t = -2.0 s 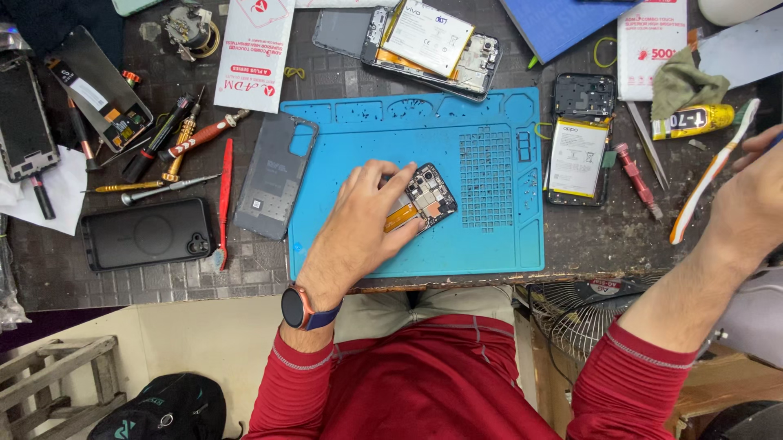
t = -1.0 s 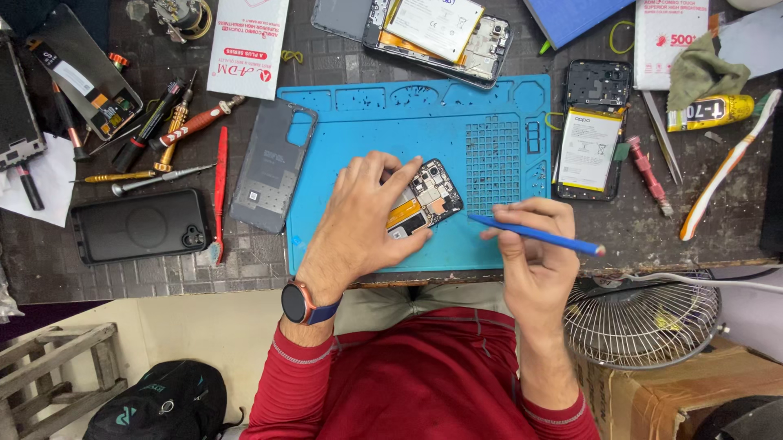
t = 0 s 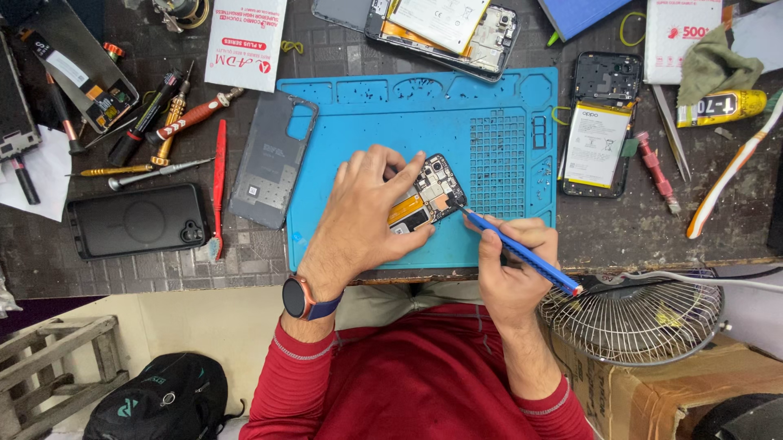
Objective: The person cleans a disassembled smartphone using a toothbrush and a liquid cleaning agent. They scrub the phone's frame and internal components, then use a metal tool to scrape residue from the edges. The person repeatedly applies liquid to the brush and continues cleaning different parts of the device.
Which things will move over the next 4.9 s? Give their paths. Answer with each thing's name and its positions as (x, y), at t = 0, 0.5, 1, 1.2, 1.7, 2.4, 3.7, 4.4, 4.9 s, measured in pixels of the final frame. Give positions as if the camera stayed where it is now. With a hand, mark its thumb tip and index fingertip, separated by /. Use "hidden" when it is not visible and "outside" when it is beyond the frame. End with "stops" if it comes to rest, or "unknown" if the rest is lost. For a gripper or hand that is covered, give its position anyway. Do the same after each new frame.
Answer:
blue utility knife: (522, 252) (521, 252) (515, 256) (515, 258) (467, 278) (536, 248) (555, 246) (533, 251) (470, 277)
right hand: (486, 230)/(509, 234) (485, 231)/(508, 233) (483, 228)/(503, 232) (480, 231)/(501, 236) (449, 247)/(461, 252) (502, 226)/(523, 228) (519, 221)/(536, 223) (492, 224)/(518, 222) (448, 244)/(464, 244)

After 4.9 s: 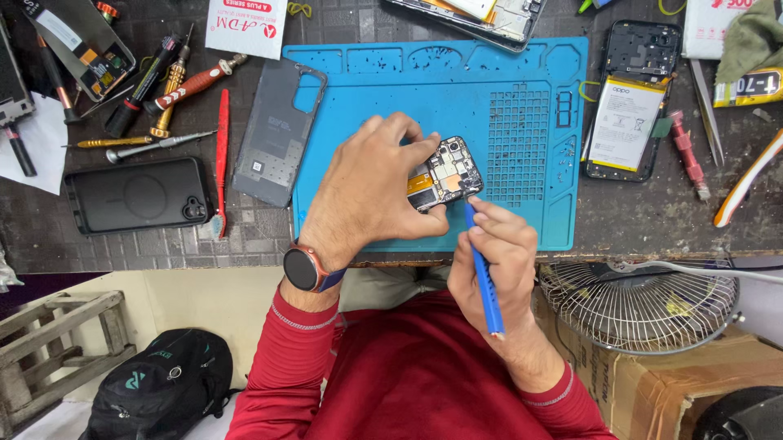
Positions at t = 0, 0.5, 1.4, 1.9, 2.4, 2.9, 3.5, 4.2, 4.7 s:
blue utility knife: (482, 266) (473, 266) (487, 266) (463, 270) (469, 268) (481, 265) (493, 270) (606, 256) (614, 256)
left hand: (438, 207)/(431, 144) (438, 208)/(434, 142) (438, 207)/(436, 141) (441, 206)/(437, 140) (441, 206)/(438, 139) (441, 208)/(441, 137) (463, 194)/(464, 168) (466, 190)/(461, 182) (463, 185)/(454, 179)
right hand: (459, 230)/(477, 231) (456, 230)/(472, 231) (460, 232)/(476, 234) (455, 248)/(450, 242) (461, 249)/(453, 245) (470, 235)/(467, 242) (480, 242)/(479, 246) (575, 239)/(605, 232) (581, 238)/(609, 230)

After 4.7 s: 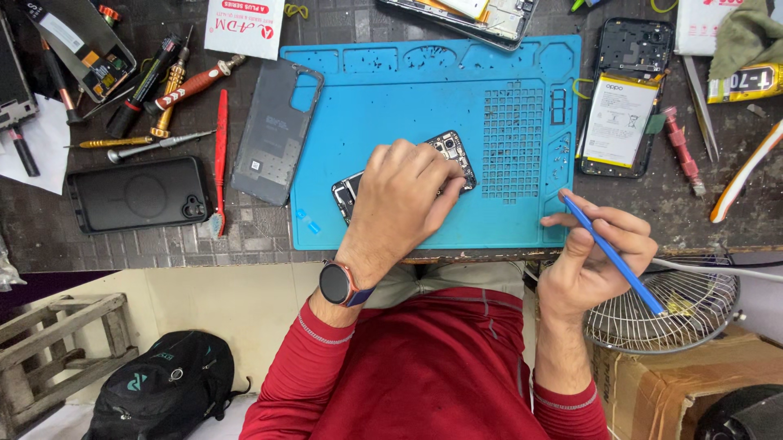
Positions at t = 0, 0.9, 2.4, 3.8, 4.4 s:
blue utility knife: (611, 252) (625, 218) (582, 224) (511, 181) (504, 179)
small phone camera module: hidden hidden hidden (446, 176) (375, 63)
left hand: (460, 183)/(450, 177) (457, 175)/(452, 167) (451, 173)/(453, 163) (446, 181)/(442, 172) (370, 69)/(362, 72)
right hand: (578, 234)/(606, 227) (589, 201)/(631, 182) (549, 215)/(578, 198) (512, 197)/(521, 178) (507, 194)/(514, 179)

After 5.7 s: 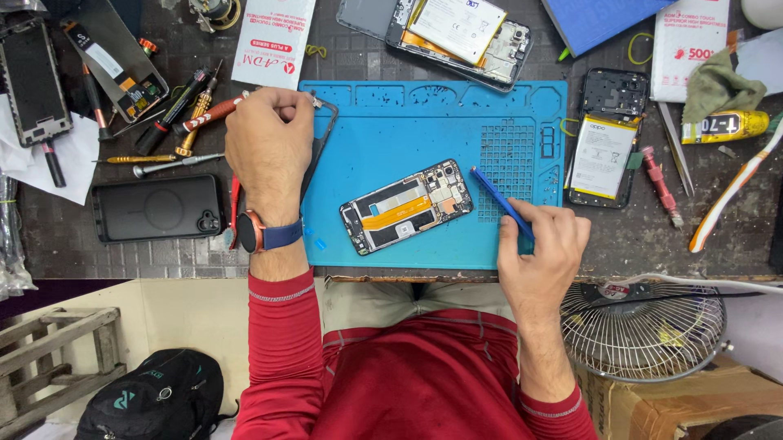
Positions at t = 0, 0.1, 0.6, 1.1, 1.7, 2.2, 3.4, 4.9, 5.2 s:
disassembled smartphone frame: (406, 207) (406, 207) (406, 207) (406, 207) (413, 210) (433, 210) (431, 273) (421, 219) (407, 200)
blue utility knife: (504, 205) (504, 206) (504, 204) (512, 203) (518, 200) (509, 171) (497, 174) stops
white and orange toothbrush: (741, 177) (741, 177) (741, 177) (741, 177) (741, 177) (741, 177) (748, 170) (763, 181) (757, 171)
small phone camera module: (316, 101) (319, 99) (332, 89) stops
left hand: (305, 97)/(302, 105) (312, 93)/(309, 99) (328, 77)/(323, 80) (408, 181)/(380, 141) (438, 236)/(424, 175) (448, 252)/(432, 173) (401, 229)/(474, 233) (355, 238)/(418, 166) (295, 184)/(404, 134)
right hand: (508, 217)/(514, 204) (508, 217)/(514, 204) (509, 216)/(514, 202) (514, 219)/(522, 205) (521, 221)/(527, 200) (508, 189)/(518, 171) (705, 214)/(744, 200) (506, 242)/(495, 244) (697, 211)/(743, 191)

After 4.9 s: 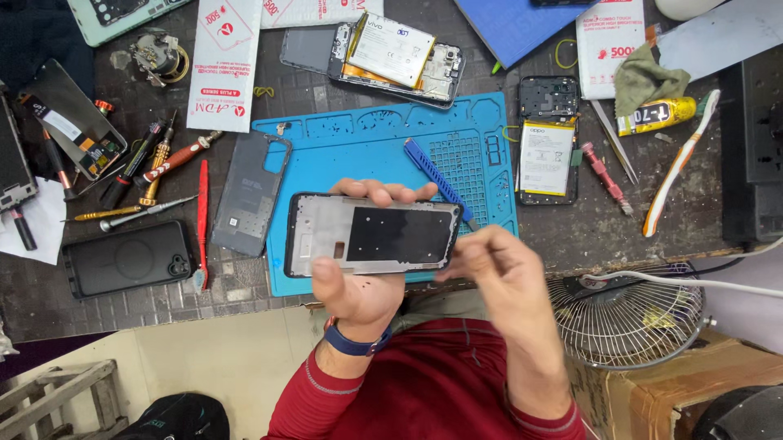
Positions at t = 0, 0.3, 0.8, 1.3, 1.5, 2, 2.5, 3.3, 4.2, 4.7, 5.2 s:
disassembled smartphone frame: (372, 235) (364, 219) (346, 219) (333, 217) (349, 222) (340, 222) (328, 217) (322, 211) (307, 208) (320, 216) (313, 215)
white and orange toothbrush: (681, 159) (689, 149) (563, 245) (464, 277) (465, 278) (477, 284) (461, 281) (453, 300) (431, 346) (461, 296) (500, 302)
left hand: (304, 261)/(364, 186) (252, 218)/(350, 158) (236, 212)/(339, 149) (222, 217)/(345, 158) (242, 213)/(361, 161) (222, 217)/(343, 160) (210, 216)/(342, 156) (193, 207)/(329, 153) (168, 228)/(298, 161) (186, 217)/(306, 154) (175, 215)/(299, 155)
right hand: (468, 246)/(458, 249) (649, 193)/(685, 169) (560, 263)/(602, 229) (476, 296)/(459, 252) (476, 300)/(460, 254) (490, 297)/(482, 261) (472, 300)/(460, 267) (462, 307)/(457, 276) (439, 340)/(428, 307) (462, 304)/(459, 275) (503, 315)/(509, 278)

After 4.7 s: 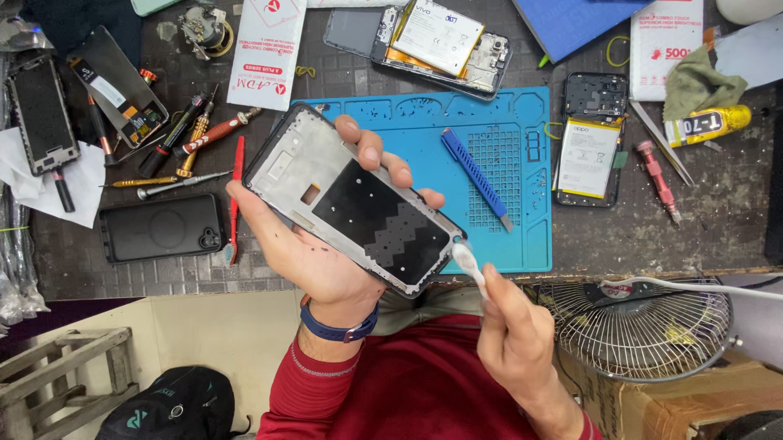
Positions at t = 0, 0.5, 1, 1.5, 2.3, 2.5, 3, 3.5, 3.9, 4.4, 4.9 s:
disassembled smartphone frame: (352, 200) (346, 199) (360, 212) (398, 218) (377, 206) (391, 209) (402, 221) (390, 221) (399, 221) (386, 225) (356, 227)
white and orange toothbrush: (487, 293) (527, 303) (495, 289) (476, 260) (508, 300) (479, 320) (444, 311) (484, 317) (442, 306) (501, 324) (545, 331)
left hand: (222, 191)/(346, 136) (213, 188)/(340, 136) (244, 190)/(381, 140) (306, 188)/(425, 153) (270, 179)/(393, 151) (281, 192)/(401, 166) (291, 230)/(409, 200) (269, 228)/(373, 194) (288, 237)/(387, 195) (260, 225)/(359, 193) (213, 240)/(306, 191)
right hand: (482, 303)/(482, 273) (524, 318)/(534, 280) (499, 289)/(499, 259) (492, 288)/(476, 236) (519, 318)/(507, 276) (490, 330)/(474, 291) (459, 326)/(441, 285) (495, 330)/(479, 290) (457, 322)/(442, 276) (507, 327)/(500, 290) (564, 344)/(548, 301)

